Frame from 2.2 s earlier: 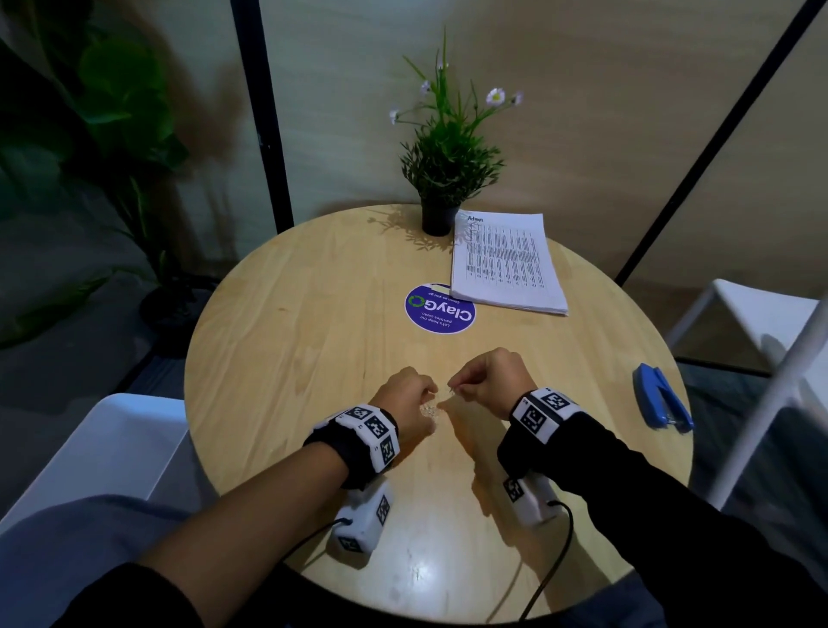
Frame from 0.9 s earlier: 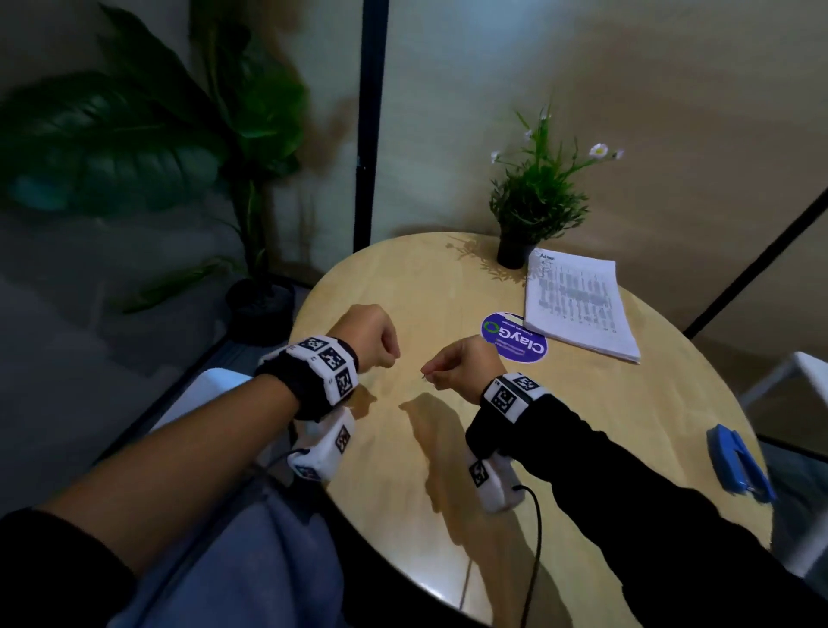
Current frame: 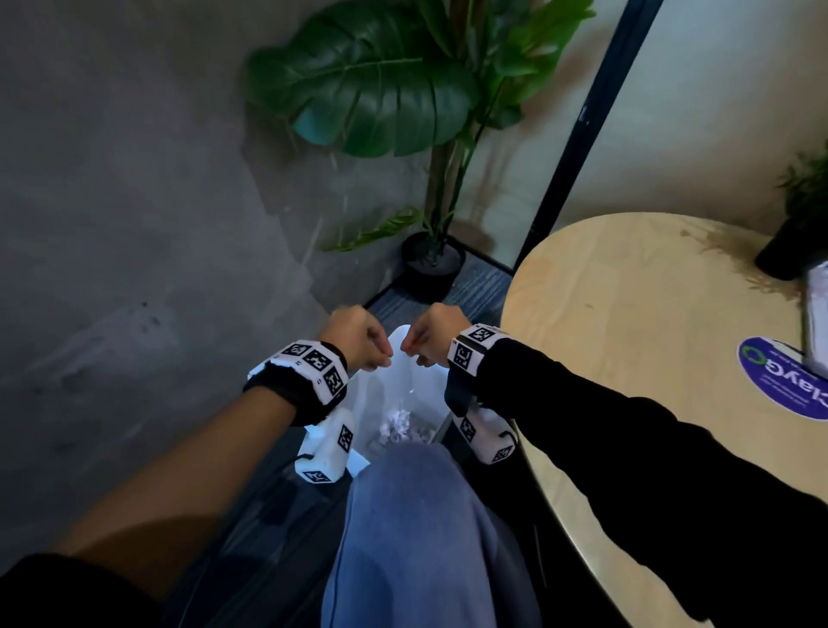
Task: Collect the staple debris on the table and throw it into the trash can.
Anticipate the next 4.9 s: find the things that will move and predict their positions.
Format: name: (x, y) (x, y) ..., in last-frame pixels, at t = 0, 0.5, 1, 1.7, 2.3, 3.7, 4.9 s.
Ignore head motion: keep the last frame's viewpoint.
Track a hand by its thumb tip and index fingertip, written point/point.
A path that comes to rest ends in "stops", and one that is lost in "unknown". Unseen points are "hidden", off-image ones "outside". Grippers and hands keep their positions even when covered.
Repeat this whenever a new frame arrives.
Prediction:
left hand: (388, 363)/(386, 358) (390, 339)/(371, 361) (420, 321)/(397, 335) (694, 469)/(670, 403) (765, 565)/(714, 450) (760, 512)/(769, 532) (759, 503)/(767, 473)
right hand: (419, 350)/(407, 355) (425, 357)/(415, 357) (447, 333)/(461, 352) outside/(809, 468) (824, 564)/(818, 471) (820, 555)/(786, 550) (783, 517)/(785, 495)

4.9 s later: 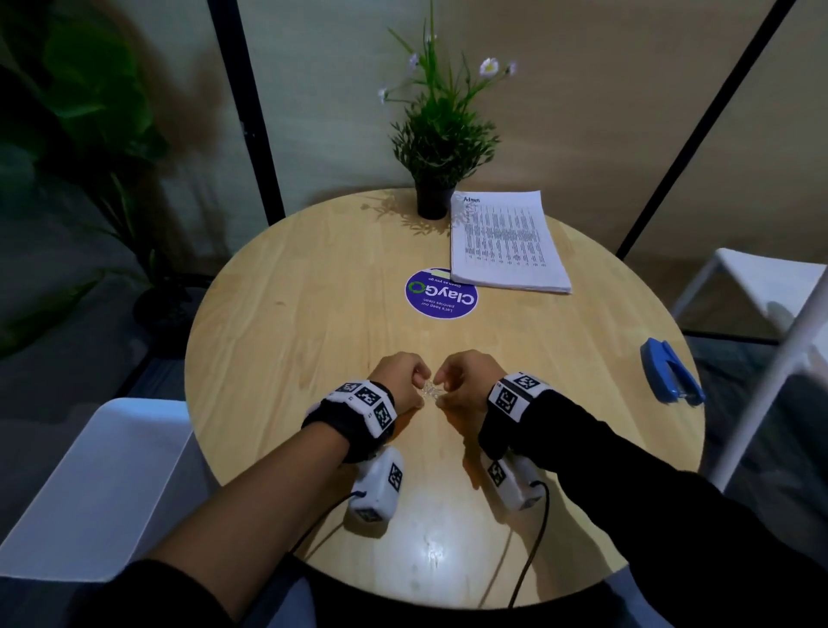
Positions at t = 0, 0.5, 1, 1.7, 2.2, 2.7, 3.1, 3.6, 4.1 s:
small metal staple debris: (432, 390) (423, 387) (422, 389) (419, 392) (448, 383) (446, 400) stops
left hand: (421, 403)/(425, 376) (413, 392)/(417, 366) (398, 403)/(403, 372) (420, 404)/(419, 384) (450, 399)/(442, 377) (439, 386)/(441, 383) (437, 395)/(436, 388) (363, 371)/(366, 367) (94, 418)/(106, 410)
right hand: (436, 403)/(437, 386) (428, 393)/(425, 369) (432, 397)/(421, 390) (430, 393)/(427, 389) (459, 380)/(457, 374) (471, 379)/(465, 372) (469, 384)/(465, 378) (409, 390)/(401, 383) (175, 405)/(160, 399)

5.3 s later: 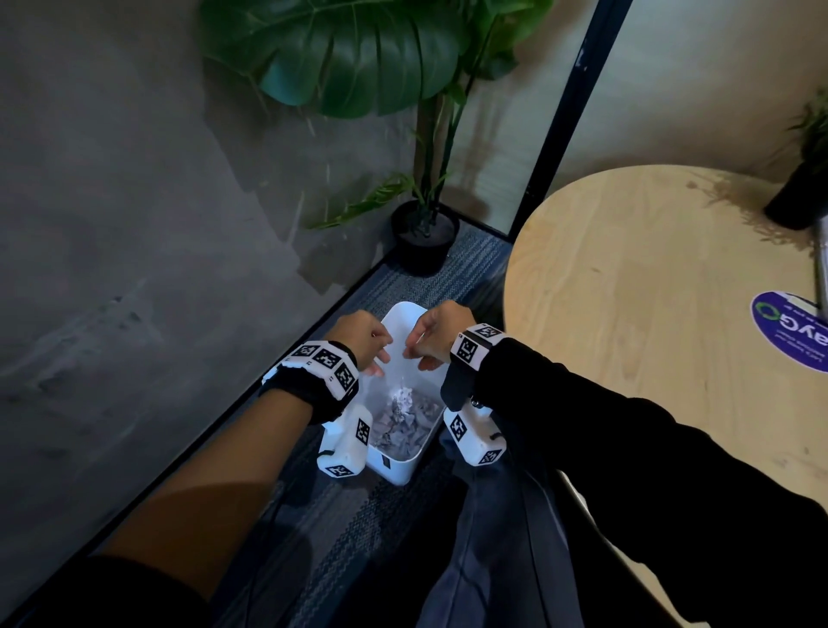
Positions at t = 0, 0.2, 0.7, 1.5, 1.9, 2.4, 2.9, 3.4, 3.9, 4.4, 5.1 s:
left hand: (382, 342)/(388, 347) (392, 353)/(385, 355) (458, 350)/(469, 326) (759, 495)/(714, 399) (821, 565)/(764, 442) (782, 516)/(731, 410) (589, 357)/(540, 286) (640, 423)/(592, 334) (783, 523)/(729, 417) (803, 570)/(741, 441) (757, 486)/(735, 428)
right hand: (409, 354)/(411, 354) (402, 339)/(410, 354) (500, 340)/(481, 339) outside (814, 532)/(816, 439) (812, 523)/(797, 416) outside outside/(813, 438) outside (796, 545)/(796, 458) (803, 486)/(776, 445)

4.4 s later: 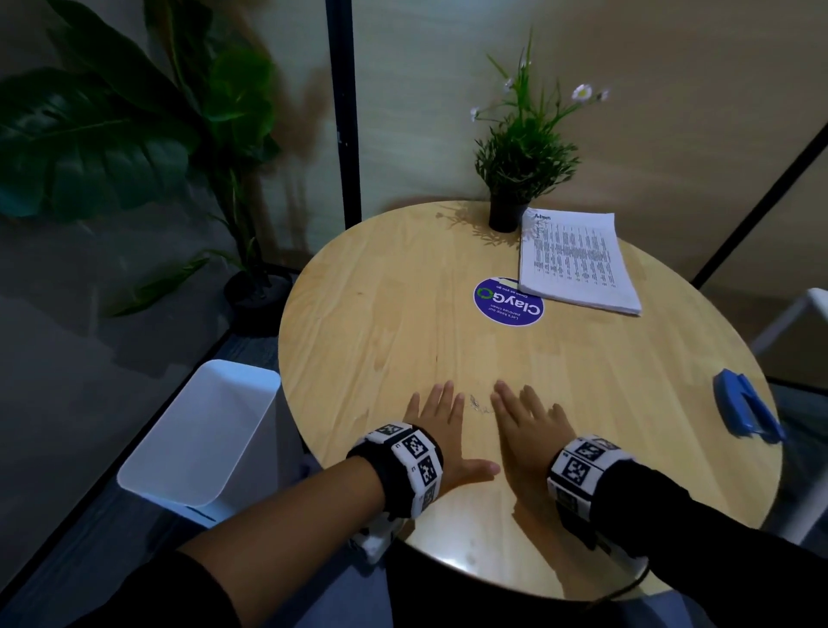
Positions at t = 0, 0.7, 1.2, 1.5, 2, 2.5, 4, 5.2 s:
left hand: (493, 467)/(459, 391) (464, 419)/(455, 383) (476, 402)/(467, 381) (467, 401)/(465, 384) (452, 408)/(450, 386) (461, 411)/(458, 390) (459, 408)/(466, 396) (472, 414)/(468, 400)
right hand: (502, 453)/(494, 391) (489, 408)/(478, 386) (470, 405)/(484, 395) (472, 401)/(469, 382) (473, 405)/(461, 401) (471, 404)/(466, 401) (479, 425)/(480, 400) (482, 406)/(478, 404)

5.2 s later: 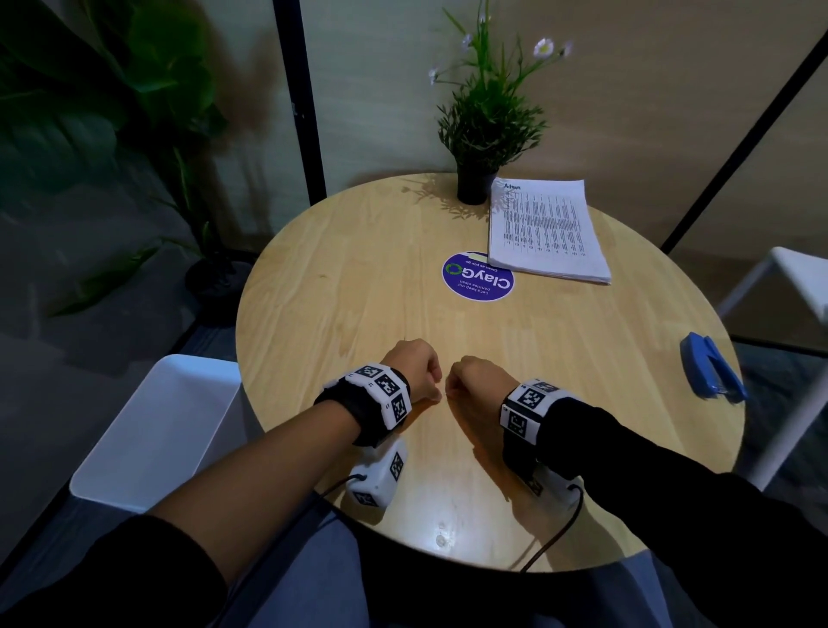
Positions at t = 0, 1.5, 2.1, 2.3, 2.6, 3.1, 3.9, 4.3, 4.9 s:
left hand: (441, 395)/(437, 380) (468, 376)/(464, 375) (460, 379)/(467, 364) (446, 362)/(446, 356) (350, 339)/(348, 347) (144, 387)/(143, 393) (118, 397)/(91, 421) (130, 393)/(101, 418) (319, 367)/(324, 344)
right hand: (451, 386)/(449, 383) (496, 367)/(494, 374) (500, 365)/(495, 373) (491, 362)/(485, 370) (392, 353)/(388, 361) (176, 378)/(181, 383) (143, 401)/(159, 402) (168, 389)/(162, 381) (382, 362)/(359, 355)

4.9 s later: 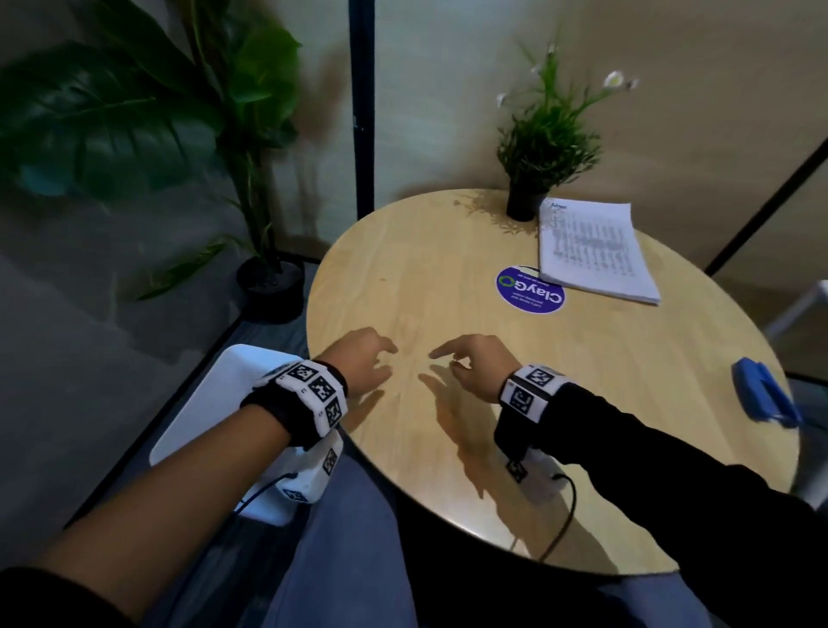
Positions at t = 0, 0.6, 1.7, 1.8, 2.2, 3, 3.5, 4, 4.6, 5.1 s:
left hand: (389, 364)/(391, 343) (516, 485)/(483, 400) (449, 465)/(379, 385) (476, 470)/(406, 386) (499, 434)/(480, 380) (476, 400)/(483, 383) (481, 403)/(482, 384) (486, 405)/(484, 388) (500, 404)/(493, 397) (480, 406)/(484, 399)
right hand: (450, 363)/(425, 355) (546, 433)/(520, 373) (546, 454)/(528, 389) (537, 455)/(516, 390) (534, 420)/(528, 409) (499, 410)/(494, 392) (499, 407)/(499, 401) (501, 406)/(501, 404) (511, 401)/(504, 394) (500, 414)/(492, 397)

